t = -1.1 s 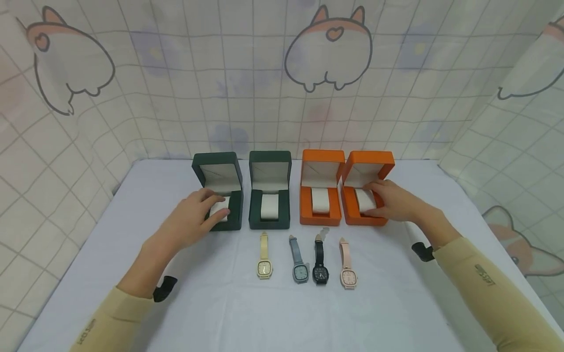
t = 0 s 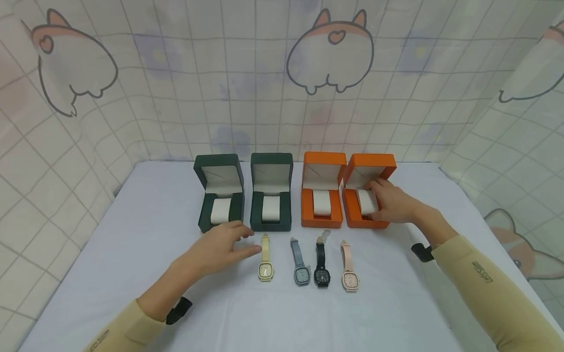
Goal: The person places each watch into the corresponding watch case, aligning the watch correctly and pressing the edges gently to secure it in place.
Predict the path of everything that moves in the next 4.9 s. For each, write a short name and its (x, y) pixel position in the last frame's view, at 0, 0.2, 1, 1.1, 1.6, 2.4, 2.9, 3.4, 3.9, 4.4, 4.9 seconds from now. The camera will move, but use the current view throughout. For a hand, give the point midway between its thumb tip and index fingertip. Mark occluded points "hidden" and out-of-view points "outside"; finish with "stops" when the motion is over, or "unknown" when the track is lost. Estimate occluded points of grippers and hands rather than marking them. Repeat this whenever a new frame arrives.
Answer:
pale yellow wristwatch: (265, 266) (265, 266) (265, 266) (267, 265) (267, 265) (268, 265) (268, 264) (266, 256) (267, 247) (274, 242) (280, 238)
white watch cushion: (366, 201) (367, 199) (370, 196) (371, 195) (368, 198) (359, 202) (355, 203) (354, 203) (349, 205) (337, 211) (326, 221)
left hand: (257, 241) (258, 246) (266, 257) (268, 258) (269, 261) (270, 260) (270, 258) (267, 249) (268, 240) (274, 236) (279, 231)
right hand: (362, 202) (363, 200) (366, 197) (366, 197) (363, 199) (355, 203) (353, 203) (351, 202) (346, 203) (338, 209) (326, 218)

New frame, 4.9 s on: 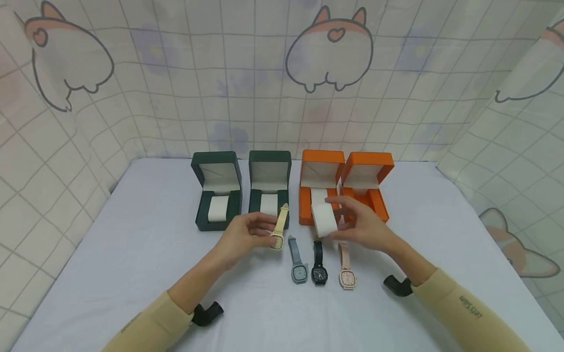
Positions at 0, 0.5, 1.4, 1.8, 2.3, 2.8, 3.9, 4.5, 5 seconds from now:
pale yellow wristwatch: (278, 237) (283, 235) (294, 234) (296, 234) (299, 231) (300, 228) (303, 222) stops
white watch cushion: (324, 219) (314, 226) (311, 228) (310, 227) (311, 224) (312, 222) (312, 217) (310, 216) (308, 214)
left hand: (277, 229) (282, 228) (292, 226) (294, 225) (297, 222) (299, 226) (298, 224) stops
right hand: (324, 216) (315, 222) (310, 225) (310, 223) (310, 220) (312, 219) (311, 214) (310, 213) (308, 211)

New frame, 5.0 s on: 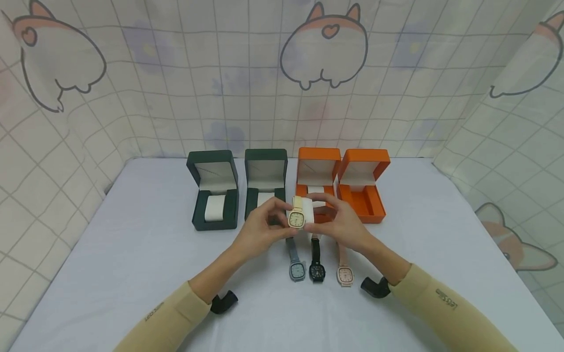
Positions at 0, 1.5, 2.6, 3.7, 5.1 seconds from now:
left hand: (294, 219) (292, 215) (294, 214) (297, 214) (297, 207)

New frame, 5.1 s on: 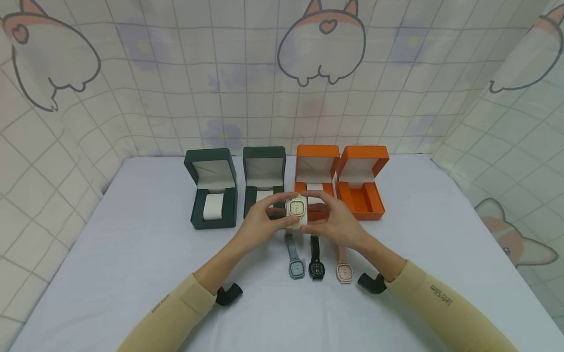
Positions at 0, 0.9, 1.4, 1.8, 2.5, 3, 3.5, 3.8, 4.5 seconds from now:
pale yellow wristwatch: (297, 208) (312, 209) (331, 204) (346, 197) (363, 191) stops
white watch cushion: (296, 212) (310, 211) (327, 205) (342, 199) (359, 193) stops
left hand: (296, 206) (298, 206) (299, 213) (300, 217) (302, 222) (302, 224) (303, 225) (305, 225) (319, 222)
right hand: (300, 209) (312, 209) (329, 204) (342, 198) (359, 191) stops

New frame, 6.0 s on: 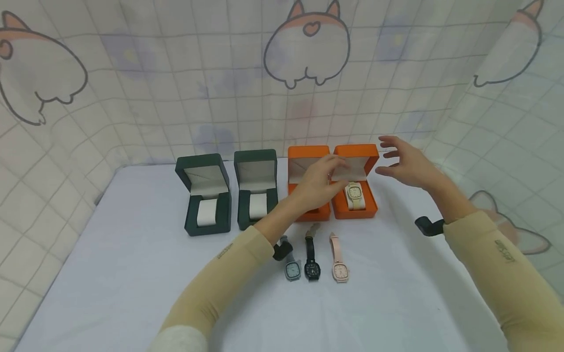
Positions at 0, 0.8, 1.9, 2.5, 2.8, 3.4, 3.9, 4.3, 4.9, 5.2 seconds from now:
left hand: (346, 174) (352, 161) (354, 158) (350, 157) (351, 160) (351, 163) (353, 166) (353, 169) (352, 173) (352, 174)
right hand: (372, 155) (357, 146) (358, 153) (360, 158) (361, 161) (361, 164) (361, 168) (362, 171) stops

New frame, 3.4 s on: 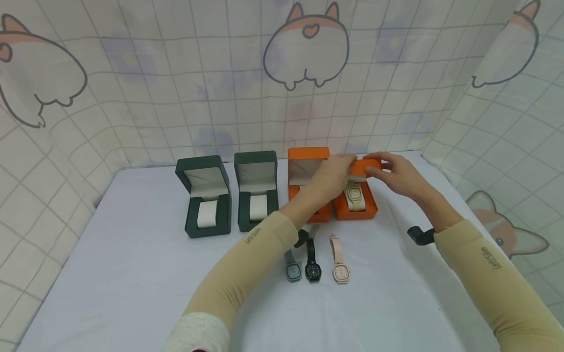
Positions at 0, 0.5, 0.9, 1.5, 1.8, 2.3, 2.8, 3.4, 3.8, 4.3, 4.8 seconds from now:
left hand: (351, 164) (353, 167) (352, 170) (352, 174) (352, 175) (352, 177) (352, 182) (351, 199) (351, 201) (350, 205) (341, 206)
right hand: (361, 165) (361, 169) (362, 171) (362, 175) (363, 176) (363, 178) (364, 182) (364, 197) stops

